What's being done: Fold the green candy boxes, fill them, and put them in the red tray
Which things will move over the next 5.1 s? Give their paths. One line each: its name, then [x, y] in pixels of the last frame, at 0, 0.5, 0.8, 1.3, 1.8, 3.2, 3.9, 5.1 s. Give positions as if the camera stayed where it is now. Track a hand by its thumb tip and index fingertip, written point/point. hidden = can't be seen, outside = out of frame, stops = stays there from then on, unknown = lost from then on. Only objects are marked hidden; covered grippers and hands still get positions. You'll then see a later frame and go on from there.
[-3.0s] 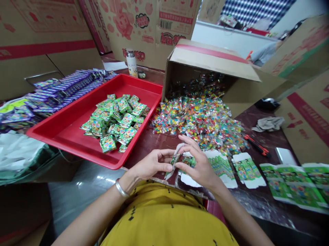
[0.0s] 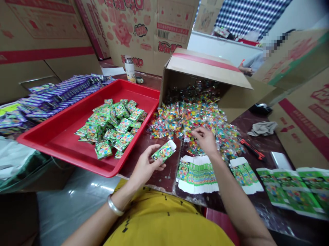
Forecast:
green candy box: [163, 152] [170, 157] [171, 154] [171, 161] [171, 163] hidden hidden hidden
green candy box: [184, 171] [184, 171] [184, 171] [184, 171] [184, 171] [185, 170] [183, 169] [173, 160]
left hand: [166, 158]/[161, 147] [171, 161]/[173, 154] [171, 158]/[165, 141] [171, 158]/[163, 148] [171, 165]/[171, 148] [182, 172]/[183, 156] [183, 167]/[180, 167] [173, 160]/[165, 144]
right hand: [192, 131]/[192, 134] [174, 146]/[172, 153] [175, 149]/[172, 143] [171, 148]/[174, 148] [172, 147]/[175, 152] [190, 156]/[189, 154] [193, 154]/[194, 156] [179, 156]/[181, 148]

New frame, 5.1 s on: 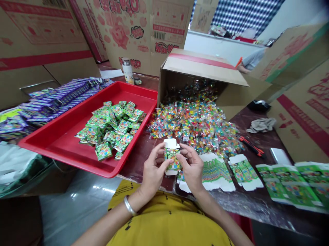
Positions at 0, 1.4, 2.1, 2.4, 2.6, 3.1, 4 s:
green candy box: [172, 159] [171, 167] [167, 153] [173, 155] [179, 156] [178, 158] [174, 162]
clear packet of colorful candy: hidden hidden [199, 148] [199, 144] [190, 147] hidden hidden
left hand: [172, 159]/[164, 143] [172, 163]/[170, 156] [169, 159]/[168, 152] [173, 161]/[174, 152] [176, 163]/[180, 154] [177, 163]/[179, 151] [174, 163]/[169, 149]
right hand: [177, 155]/[180, 147] [189, 152]/[186, 151] [207, 148]/[204, 146] [206, 139]/[204, 138] [192, 144]/[190, 146] [185, 147]/[178, 142] [175, 150]/[177, 150]

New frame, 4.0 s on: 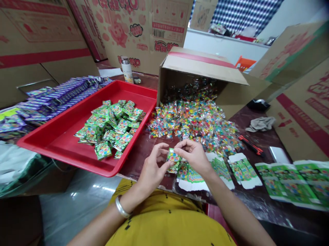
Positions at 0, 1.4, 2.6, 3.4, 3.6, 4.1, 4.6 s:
green candy box: [183, 171] [183, 171] [181, 168] [174, 170] [171, 157] [173, 158] [170, 166]
left hand: [173, 162]/[169, 148] [131, 101]/[125, 92] [181, 167]/[181, 167] [180, 177]/[185, 166] [176, 158]/[178, 155] [172, 159]/[169, 145] [168, 162]/[164, 154]
right hand: [174, 150]/[177, 149] [193, 149]/[195, 148] [192, 150]/[189, 152] [180, 173]/[183, 169] [184, 159]/[186, 146] [176, 153]/[177, 144] [173, 154]/[177, 152]

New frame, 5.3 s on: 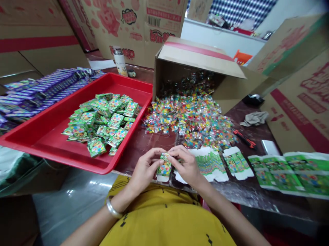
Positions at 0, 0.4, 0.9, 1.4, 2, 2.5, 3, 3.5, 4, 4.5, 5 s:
green candy box: [165, 167] [165, 154] [173, 154] [171, 154] [170, 157] [170, 158] [137, 116] hidden hidden hidden hidden
green candy box: hidden [181, 164] [181, 164] [181, 164] [181, 164] [181, 164] [181, 164] [181, 164] [183, 163] [172, 160] [166, 157]
clear packet of colorful candy: hidden [190, 143] [181, 134] hidden hidden hidden hidden hidden hidden hidden hidden
left hand: [166, 160]/[166, 153] [163, 154]/[156, 145] [174, 161]/[174, 153] [171, 159]/[169, 147] [171, 158]/[165, 145] [168, 160]/[166, 141] [139, 119]/[142, 112] [182, 175]/[180, 147] [181, 172]/[179, 152] [174, 160]/[178, 153] [170, 158]/[173, 156]
right hand: [170, 157]/[168, 155] [193, 147]/[194, 141] [187, 138]/[187, 133] [176, 148]/[175, 149] [174, 148]/[178, 142] [171, 144]/[174, 146] [181, 140]/[181, 127] [187, 148]/[184, 150] [185, 151]/[184, 153] [181, 147]/[177, 143] [174, 155]/[177, 150]

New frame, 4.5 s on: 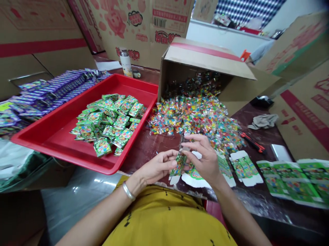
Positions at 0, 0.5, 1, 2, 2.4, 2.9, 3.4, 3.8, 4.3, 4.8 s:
green candy box: [178, 163] [171, 160] [174, 156] [170, 165] [169, 165] [164, 148] [174, 154] [169, 152] [166, 151] [166, 152]
clear packet of colorful candy: hidden hidden hidden hidden hidden [189, 144] [178, 143] hidden hidden hidden
left hand: [180, 164]/[184, 156] [175, 162]/[179, 159] [172, 157]/[166, 141] [169, 160]/[169, 149] [167, 159]/[165, 155] [165, 155]/[164, 147] [172, 161]/[173, 155] [169, 160]/[170, 154] [162, 158]/[166, 147] [165, 157]/[163, 139]
right hand: [187, 150]/[183, 146] [179, 158]/[183, 153] [179, 152]/[181, 143] [173, 148]/[177, 152] [183, 151]/[181, 148] [188, 148]/[185, 142] [177, 137]/[184, 140] [173, 141]/[175, 145] [175, 141]/[175, 145] [182, 140]/[169, 141]

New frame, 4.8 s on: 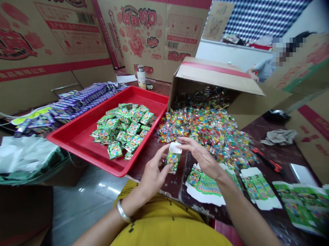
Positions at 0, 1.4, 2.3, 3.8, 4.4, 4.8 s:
green candy box: [173, 159] [172, 167] [173, 168] [176, 171] [174, 170] [149, 140]
left hand: [172, 165]/[170, 147] [174, 165]/[173, 153] [175, 163]/[168, 155] [177, 169]/[175, 162] [173, 164]/[174, 155] [149, 140]/[151, 133]
right hand: [189, 149]/[177, 150] [176, 158]/[175, 156] [179, 158]/[181, 153] [180, 155]/[180, 160] [179, 160]/[176, 161] [184, 159]/[189, 142]

